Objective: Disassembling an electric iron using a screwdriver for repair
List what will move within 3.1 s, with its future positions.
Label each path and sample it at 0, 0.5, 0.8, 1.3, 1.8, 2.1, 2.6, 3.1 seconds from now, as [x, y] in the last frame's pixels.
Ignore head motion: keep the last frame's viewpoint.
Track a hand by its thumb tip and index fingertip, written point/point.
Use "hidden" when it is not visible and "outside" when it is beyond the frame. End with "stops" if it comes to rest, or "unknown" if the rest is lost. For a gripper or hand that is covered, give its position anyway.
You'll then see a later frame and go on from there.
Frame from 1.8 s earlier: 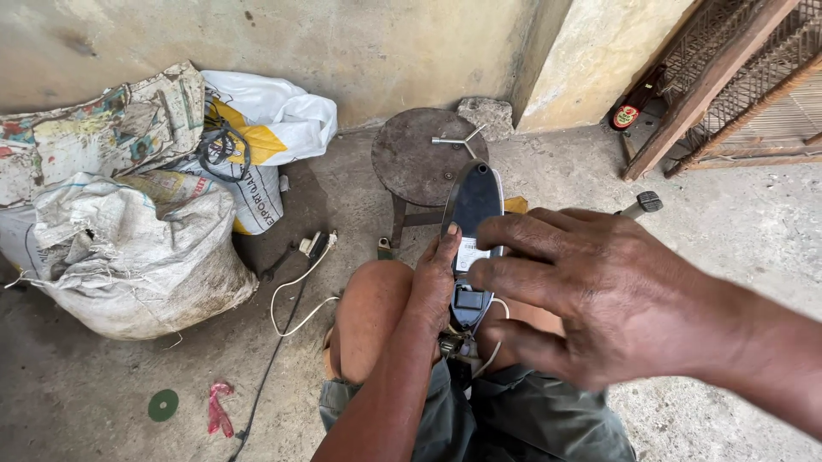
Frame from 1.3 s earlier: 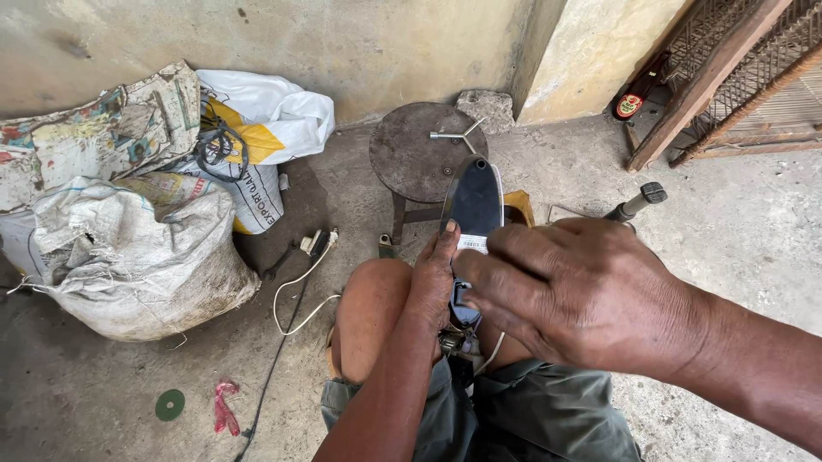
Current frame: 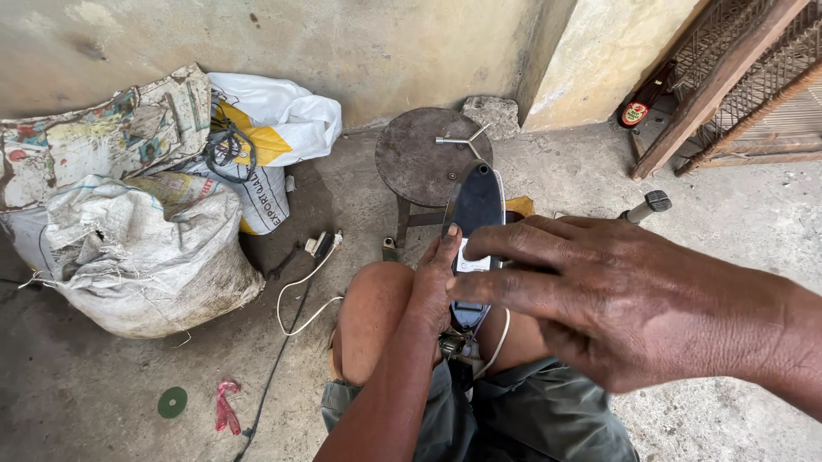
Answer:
black electric iron body with white label: [475, 237] [475, 236] [474, 239] [474, 241] [452, 234] [448, 240] [470, 251] [473, 255]
yellow and black screwdriver: hidden [481, 281] [488, 278] [499, 275] [489, 253] [571, 224] [627, 213] [648, 148]
left hand: [451, 228]/[469, 232] [455, 227]/[469, 231] [454, 227]/[469, 231] [453, 226]/[468, 228] [427, 206]/[443, 205] [423, 218]/[431, 211] [449, 232]/[465, 239] [454, 253]/[442, 245]
right hand: [531, 322]/[450, 283] [475, 325]/[453, 263] [482, 331]/[453, 268] [482, 321]/[458, 281] [500, 270]/[479, 235] [595, 231]/[585, 181] [693, 192]/[690, 159] [746, 114]/[744, 117]

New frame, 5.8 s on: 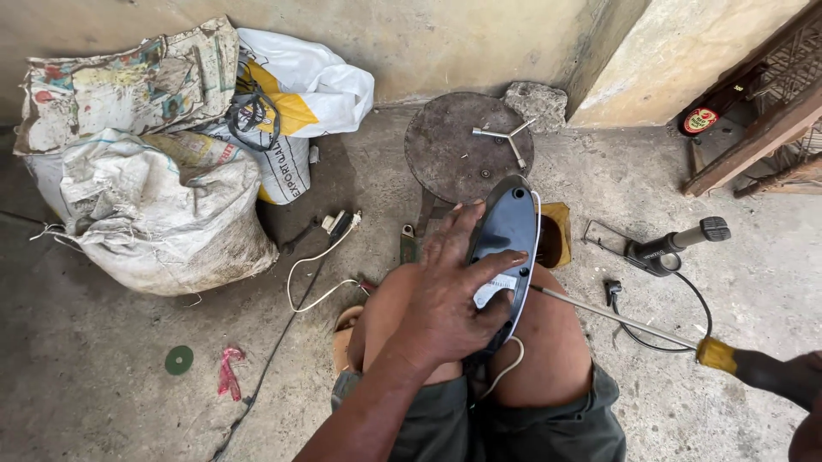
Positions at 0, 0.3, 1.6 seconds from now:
yellow and black screwdriver: hidden [678, 343] [597, 328]
left hand: [505, 292]/[520, 257] [505, 309]/[518, 263] [501, 305]/[518, 263]

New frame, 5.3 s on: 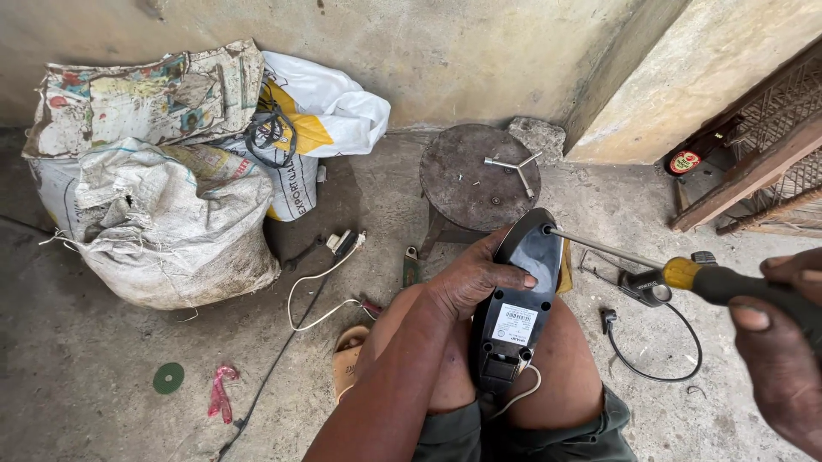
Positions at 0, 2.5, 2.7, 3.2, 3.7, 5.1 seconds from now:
black electric iron body with white label: [519, 298] [468, 319] [487, 337] [504, 329] [482, 322] [448, 300]
yellow and black screwdriver: [687, 275] [602, 406] [611, 421] [638, 404] [623, 350] [584, 323]
left hand: [529, 283]/[537, 246] [492, 319]/[464, 264] [511, 336]/[488, 282] [527, 326]/[501, 276] [496, 300]/[464, 258] [459, 287]/[424, 252]
right hand: [749, 305]/[778, 274] outside/[676, 432] outside/[659, 426] outside/[669, 401] [665, 373]/[662, 357] [615, 341]/[638, 301]

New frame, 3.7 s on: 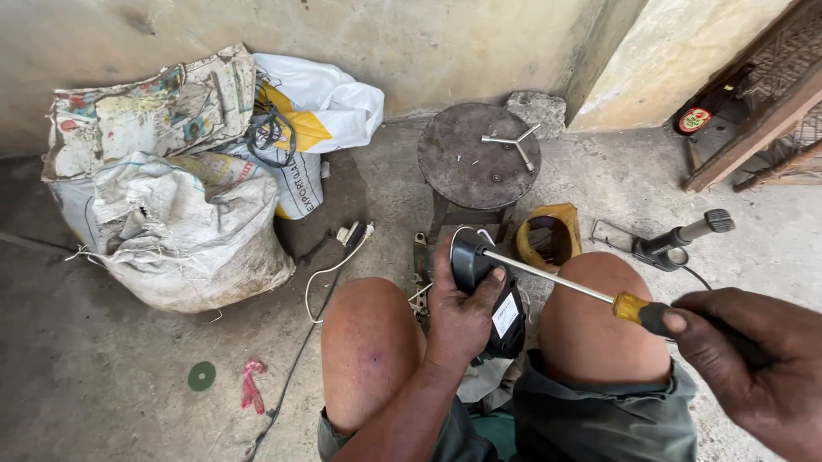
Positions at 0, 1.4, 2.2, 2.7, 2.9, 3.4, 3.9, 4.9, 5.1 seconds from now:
black electric iron body with white label: [488, 293] [454, 275] [457, 277] [489, 297] [480, 310] [500, 312] [496, 308] [510, 323] [511, 330]
yellow and black screwdriver: [627, 305] [585, 281] [591, 284] [666, 266] [625, 253] [584, 288] [582, 261] [579, 283] [604, 267]
left hand: [500, 270]/[465, 232] [463, 261]/[426, 230] [462, 264]/[423, 230] [491, 253]/[462, 208] [483, 259]/[460, 219] [514, 267]/[498, 221] [508, 253]/[483, 206] [548, 255]/[555, 236] [568, 256]/[540, 236]
right hand: [669, 323]/[667, 309] [616, 296]/[637, 254] [662, 306]/[648, 254] [718, 309]/[752, 233] [681, 291]/[683, 236] [639, 348]/[593, 302] [616, 298]/[596, 256] [603, 295]/[569, 243] [571, 287]/[599, 218]

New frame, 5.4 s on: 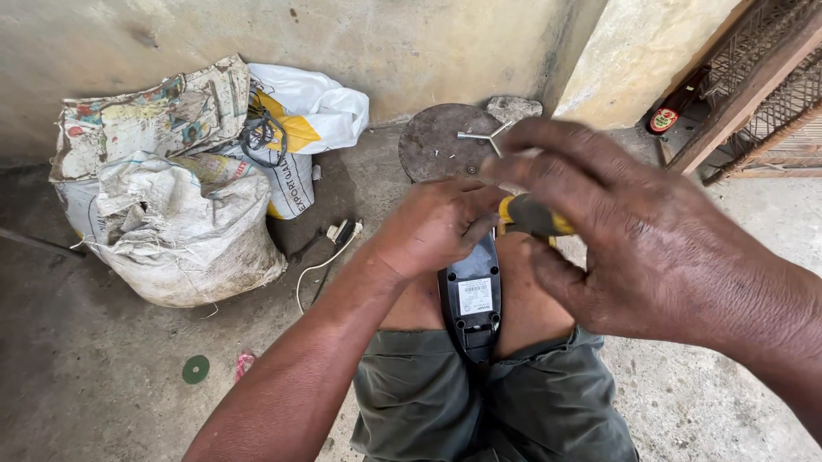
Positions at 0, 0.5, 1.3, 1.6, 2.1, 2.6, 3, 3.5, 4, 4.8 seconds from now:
yellow and black screwdriver: [519, 213] [537, 203] [565, 226] [574, 230] [559, 231] [570, 239] [552, 241] [558, 248] [564, 239] [552, 243]
left hand: [499, 214]/[501, 207] [510, 217]/[489, 204] [491, 246]/[486, 189] [493, 241]/[481, 189] [496, 237]/[479, 193] stops
right hand: [515, 241]/[499, 163] [510, 217]/[525, 146] [573, 231]/[589, 221] [585, 240]/[610, 221] [569, 246]/[587, 234] [581, 256]/[604, 241] [587, 273]/[566, 243] [586, 272]/[589, 253] [590, 263]/[599, 248] [578, 296]/[575, 270]

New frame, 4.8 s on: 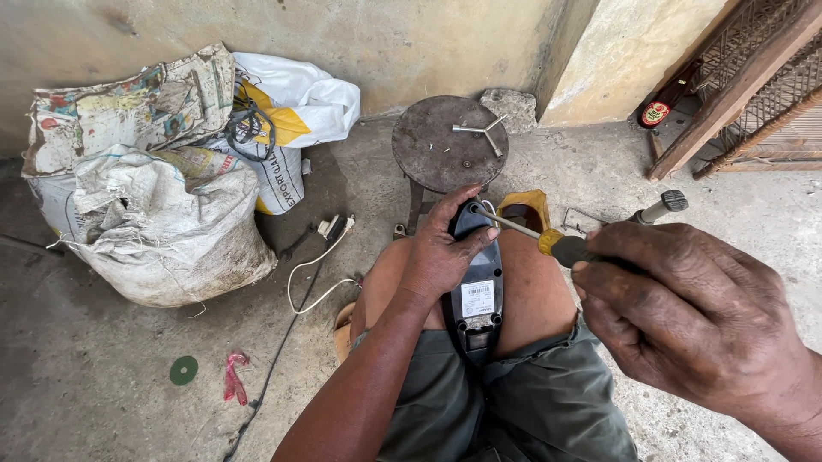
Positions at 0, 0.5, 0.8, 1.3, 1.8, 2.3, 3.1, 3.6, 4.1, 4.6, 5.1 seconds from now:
black electric iron body with white label: [474, 285] [474, 285] [475, 285] [472, 283] [472, 283] [471, 291] [445, 186] [449, 194] [463, 187] [457, 191] [452, 189]
yellow and black screwdriver: [559, 245] [574, 254] [580, 254] [664, 330] [688, 351] [679, 288] [509, 205] [509, 193] [527, 173] [522, 178] [516, 177]
small metal screw: hidden [474, 212] [471, 214] [447, 181] [432, 161] [456, 134] hidden hidden hidden hidden hidden
left hand: [493, 231]/[478, 188] [492, 231]/[478, 189] [478, 219]/[482, 200] [430, 176]/[430, 168] [434, 165]/[436, 158] [463, 244]/[459, 234] [442, 101]/[433, 105] [462, 108]/[452, 112] [444, 224]/[448, 205] [440, 204]/[445, 188] [436, 200]/[449, 196]
right hand: [586, 300]/[583, 274] [609, 306]/[604, 285] [622, 292]/[623, 278] unknown

